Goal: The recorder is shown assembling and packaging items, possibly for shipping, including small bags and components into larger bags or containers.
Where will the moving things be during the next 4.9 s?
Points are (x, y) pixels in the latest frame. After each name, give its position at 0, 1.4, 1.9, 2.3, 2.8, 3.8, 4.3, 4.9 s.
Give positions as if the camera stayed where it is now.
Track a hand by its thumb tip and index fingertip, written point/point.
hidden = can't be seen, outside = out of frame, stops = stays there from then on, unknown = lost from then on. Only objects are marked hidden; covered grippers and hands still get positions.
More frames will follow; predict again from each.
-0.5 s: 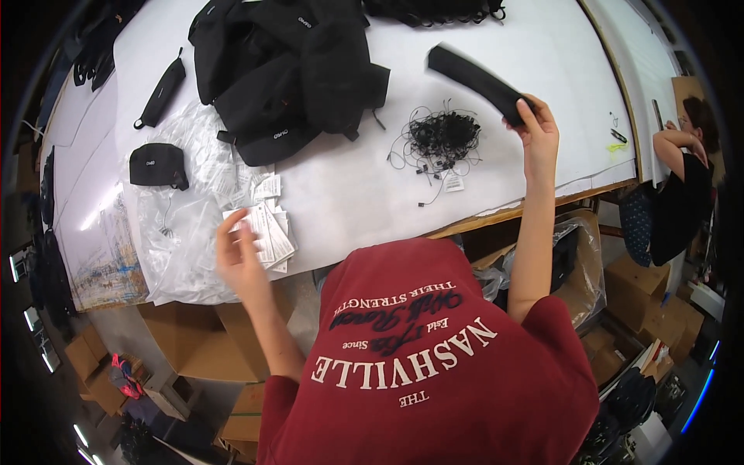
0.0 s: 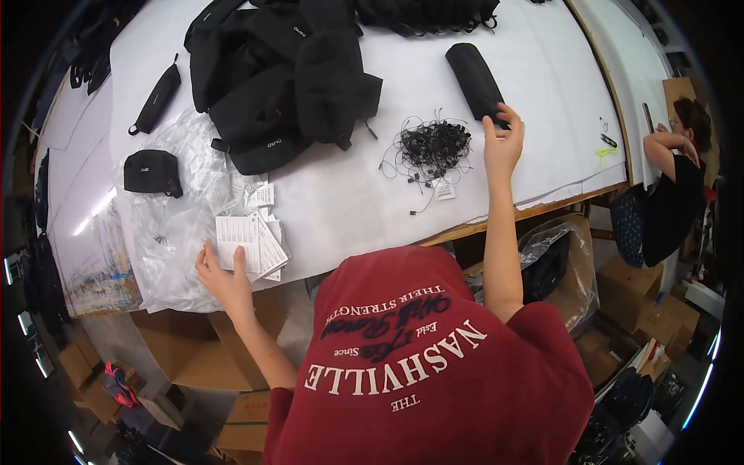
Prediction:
black zip pouch with loop: (328, 86) (328, 86) (328, 86) (328, 86) (328, 86) (338, 102) (349, 141) (356, 170)
black and white hang tag: (237, 242) (304, 232) (330, 246) (337, 248) (345, 247) (398, 175) (352, 232) (358, 244)
black string tag fastener: (423, 206) (379, 220) (366, 211) (350, 217) (359, 232) (414, 195) hidden hidden
left hand: (239, 250)/(208, 243) (295, 246)/(284, 226) (330, 238)/(327, 230) (341, 239)/(332, 229) (341, 247)/(346, 237) (361, 166)/(355, 168) (346, 222)/(347, 212) (345, 233)/(348, 223)
right hand: (484, 119)/(495, 108) (387, 220)/(385, 206) (366, 224)/(371, 223) (351, 225)/(353, 220) (360, 236)/(365, 227) (403, 180)/(404, 179) (361, 220)/(358, 214) (359, 232)/(363, 231)

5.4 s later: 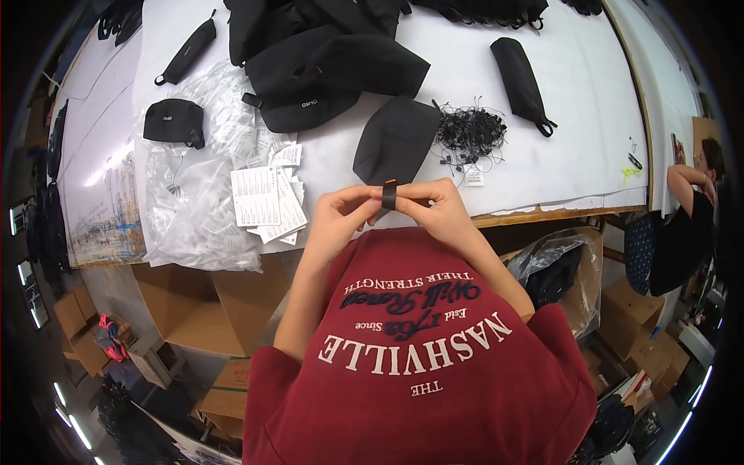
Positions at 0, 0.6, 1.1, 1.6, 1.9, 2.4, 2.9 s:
black zip pouch with loop: (396, 142) (385, 145) (388, 148) (388, 150) (389, 151) (401, 159) (399, 150)
black and white hang tag: (380, 214) (403, 198) (411, 212) (393, 224) (392, 223) (440, 208) (460, 190)
black string tag fastener: hidden (408, 181) (401, 197) (398, 203) (398, 205) (438, 193) (479, 180)
left hand: (380, 204)/(386, 192) (345, 187)/(349, 184) (387, 208)/(393, 208) (391, 208)/(392, 214) (392, 204)/(390, 208) (404, 173)/(433, 176) (372, 156)/(377, 143)
right hand: (391, 200)/(382, 195) (416, 191)/(412, 180) (414, 191)/(416, 191) (402, 194)/(402, 198) (401, 198)/(404, 204) (458, 191)/(456, 200) (508, 161)/(497, 174)

